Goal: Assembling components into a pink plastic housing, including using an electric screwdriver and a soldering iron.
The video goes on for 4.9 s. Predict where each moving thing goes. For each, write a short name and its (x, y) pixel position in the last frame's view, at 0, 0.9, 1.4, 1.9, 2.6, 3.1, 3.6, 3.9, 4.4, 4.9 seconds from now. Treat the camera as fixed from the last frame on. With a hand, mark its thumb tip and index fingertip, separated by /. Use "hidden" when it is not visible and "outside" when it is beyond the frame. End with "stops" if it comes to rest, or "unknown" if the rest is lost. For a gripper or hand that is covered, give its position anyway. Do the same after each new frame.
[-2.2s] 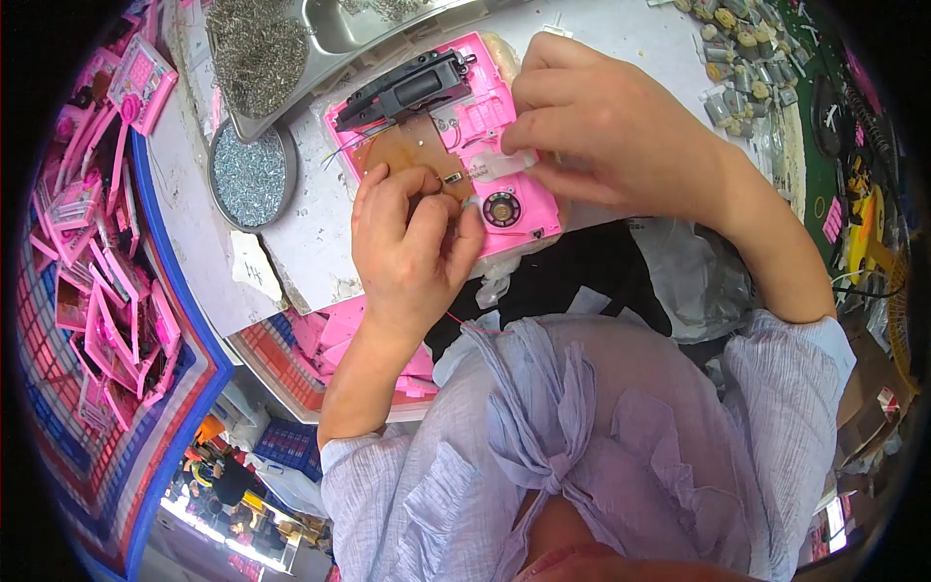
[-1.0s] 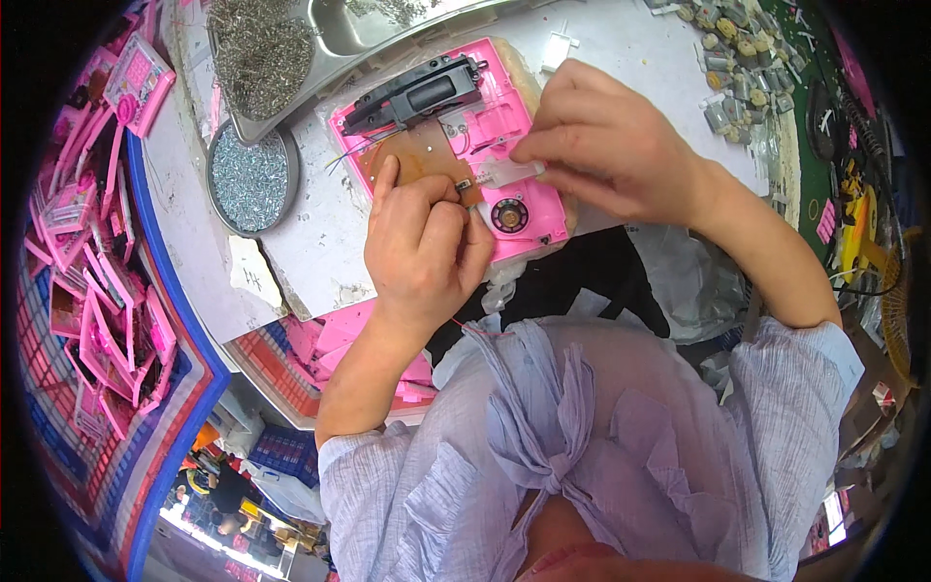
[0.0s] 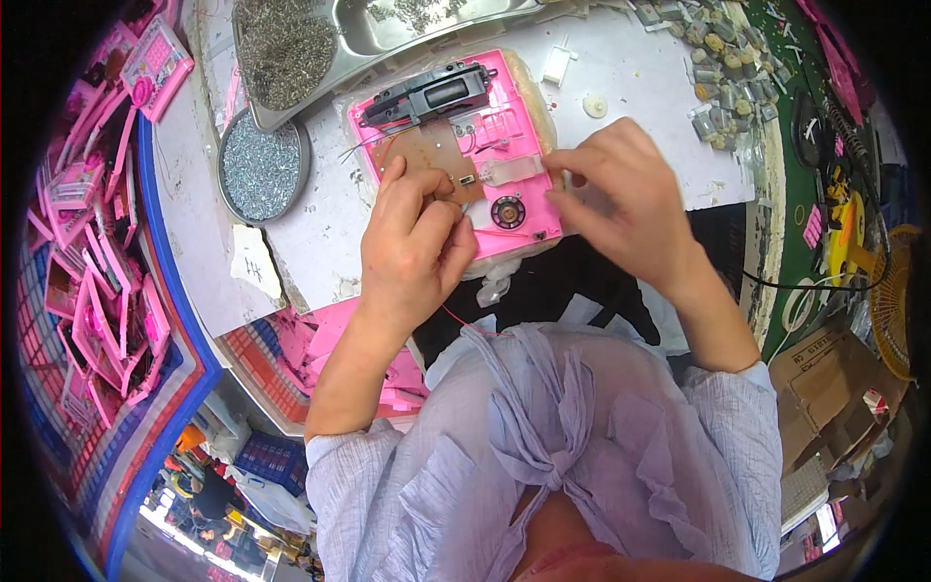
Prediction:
small grey motor: hidden hidden hidden (636, 176) (704, 173) (709, 141) (649, 137) (636, 134) (622, 145) (541, 227)
left hand: (460, 220)/(452, 216) (480, 176)/(472, 162) (508, 206)/(490, 187) (623, 164)/(598, 214) outside outside outside (442, 201)/(443, 183) (498, 256)/(497, 238) (525, 256)/(511, 222)
right hand: (560, 192)/(557, 161) (656, 159)/(665, 126) (729, 80)/(738, 62) (654, 197)/(663, 162) (717, 206)/(714, 158) (694, 164)/(714, 121) (655, 154)/(652, 127) (646, 143)/(631, 115) (624, 184)/(608, 128) (548, 258)/(516, 196)

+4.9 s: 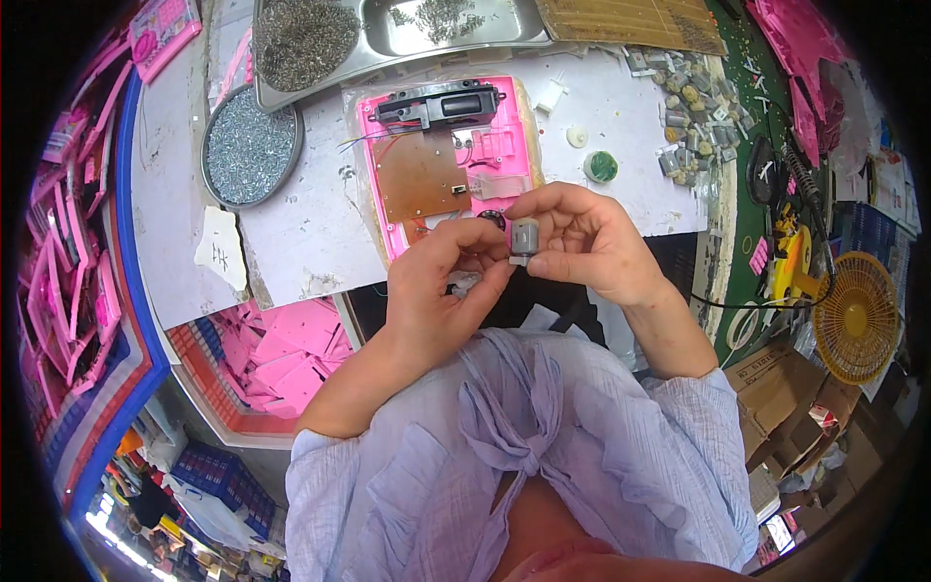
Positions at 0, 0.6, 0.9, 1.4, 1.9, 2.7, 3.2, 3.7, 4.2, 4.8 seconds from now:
small grey motor: (524, 239) (495, 232) (506, 244) (505, 229) (609, 160) (502, 144) hidden hidden hidden hidden
left hand: (504, 265)/(497, 232) (474, 255)/(477, 244) (471, 254)/(464, 242) (473, 244)/(464, 232) (444, 143)/(435, 120) (424, 204)/(420, 192) (411, 198)/(405, 185) (388, 180)/(381, 171) (355, 167)/(341, 148) (466, 150)/(474, 134)
right hand: (527, 267)/(503, 209) (504, 253)/(488, 202) (513, 262)/(502, 227) (515, 249)/(510, 217) (603, 182)/(610, 143) (516, 155)/(515, 132) (450, 159)/(442, 142) (421, 157)/(414, 140) (422, 154)/(418, 134) (493, 151)/(499, 135)

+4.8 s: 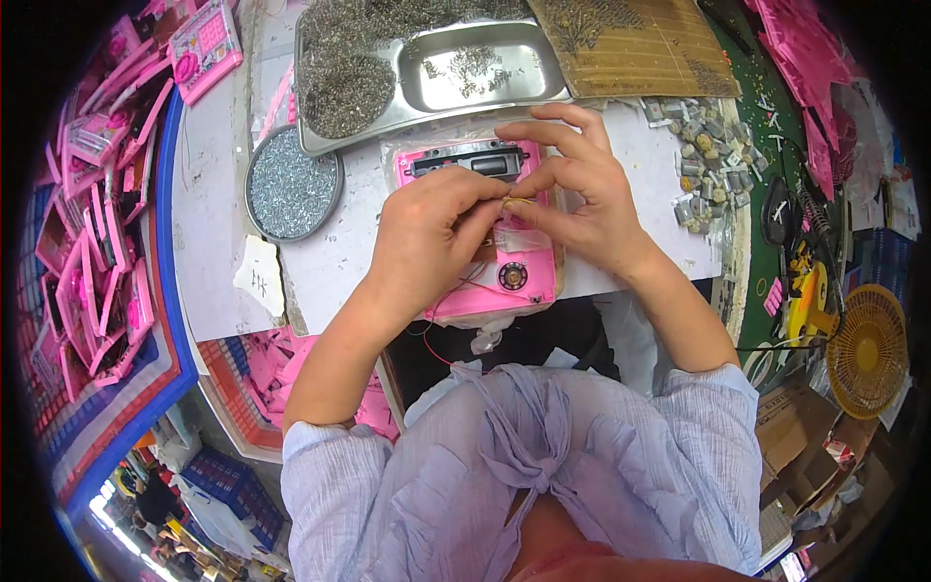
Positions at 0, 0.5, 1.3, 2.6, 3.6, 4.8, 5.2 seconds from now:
black soldering iron: hidden (787, 276) (772, 305) (620, 283) (638, 275) (618, 266) (626, 270)
left hand: (493, 206)/(501, 191) (494, 217)/(495, 206) (513, 214)/(506, 208) (506, 222)/(503, 211) (488, 226)/(502, 198) unknown
right hand: (518, 207)/(524, 193) (783, 276)/(789, 268) (785, 326)/(779, 297) (600, 292)/(620, 270) (619, 284)/(641, 261) (599, 280)/(619, 258) (608, 280)/(629, 261)

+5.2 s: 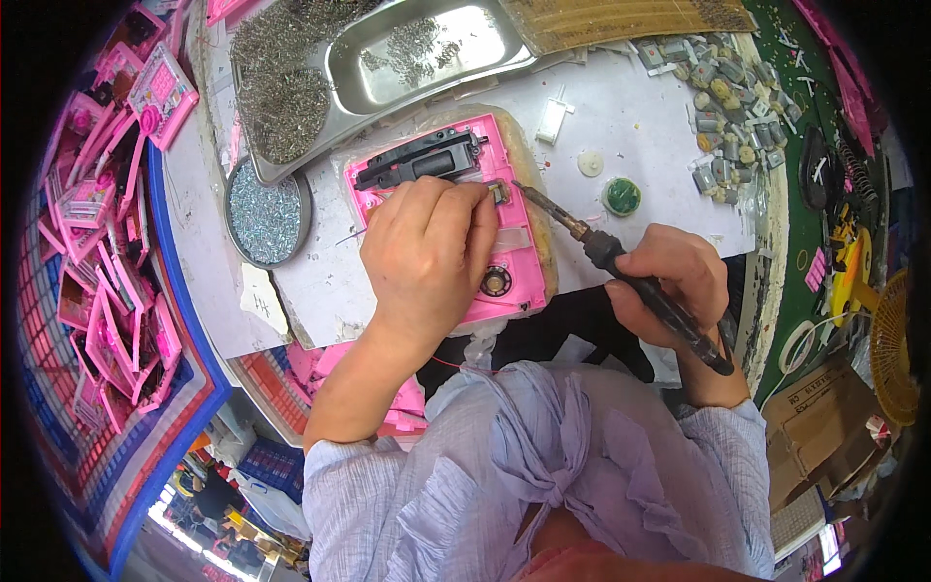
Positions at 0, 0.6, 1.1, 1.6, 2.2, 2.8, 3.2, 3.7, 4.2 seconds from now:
black soldering iron: (626, 268) (619, 267) (626, 262) (629, 250) (440, 143) (532, 203) (561, 265) stops
left hand: (479, 199)/(477, 193) (479, 200)/(477, 194) (478, 206)/(472, 182) (378, 238)/(370, 232) (425, 207)/(422, 195) (434, 201)/(420, 200) (424, 195)/(412, 198) stops
right hand: (606, 278)/(626, 259) (599, 275)/(613, 260) (607, 274)/(626, 255) (609, 264)/(631, 232) (435, 197)/(392, 131) (502, 232)/(490, 193) (548, 267)/(548, 246) (531, 259)/(532, 240) (542, 265)/(536, 249)

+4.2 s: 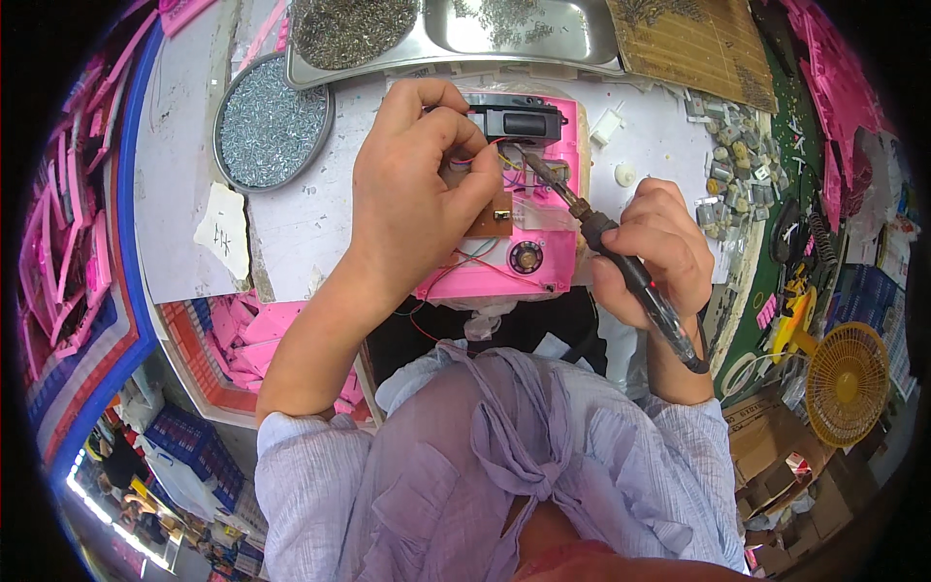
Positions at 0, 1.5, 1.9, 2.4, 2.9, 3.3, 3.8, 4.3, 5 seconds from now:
black soldering iron: (615, 247) (611, 241) (629, 247) (675, 250) (696, 285) (681, 278) (639, 296) (632, 294) (674, 294)
left hand: (482, 148)/(469, 147) (486, 150)/(475, 145) (487, 150)/(474, 144) (519, 217)/(520, 122) (532, 209)/(545, 199) (517, 216)/(527, 200) (506, 238)/(515, 225) (503, 242)/(517, 226) (498, 239)/(527, 230)
right hand: (589, 251)/(610, 232) (591, 239)/(608, 221) (605, 245)/(630, 224) (654, 252)/(684, 232) (673, 282)/(706, 265) (662, 284)/(686, 255) (624, 302)/(632, 280) (614, 299)/(620, 277) (659, 302)/(669, 274)

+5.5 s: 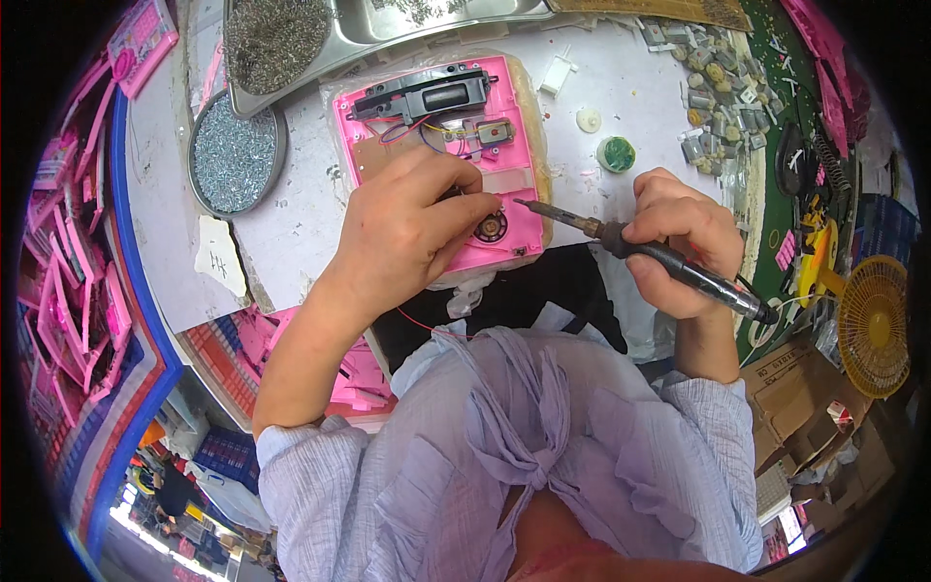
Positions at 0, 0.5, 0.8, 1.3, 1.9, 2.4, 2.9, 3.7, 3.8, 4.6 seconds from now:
black soldering iron: (644, 249) (625, 259) (621, 257) (617, 256) (649, 252) (818, 286) (847, 223) hidden hidden hidden
left hand: (471, 223)/(485, 204) (473, 215)/(482, 200) (477, 217)/(486, 203) (480, 218)/(482, 205) (476, 217)/(484, 205) (454, 209)/(459, 196) (433, 213)/(448, 195) (439, 222)/(451, 201) (439, 222)/(452, 201) (448, 230)/(461, 200)
right hand: (629, 258)/(635, 229) (611, 267)/(617, 243) (605, 267)/(609, 243) (601, 266)/(603, 241) (633, 262)/(638, 235) (823, 283)/(828, 267) (845, 208)/(843, 202) (499, 234)/(517, 225) (499, 234)/(516, 226) (498, 230)/(507, 219)

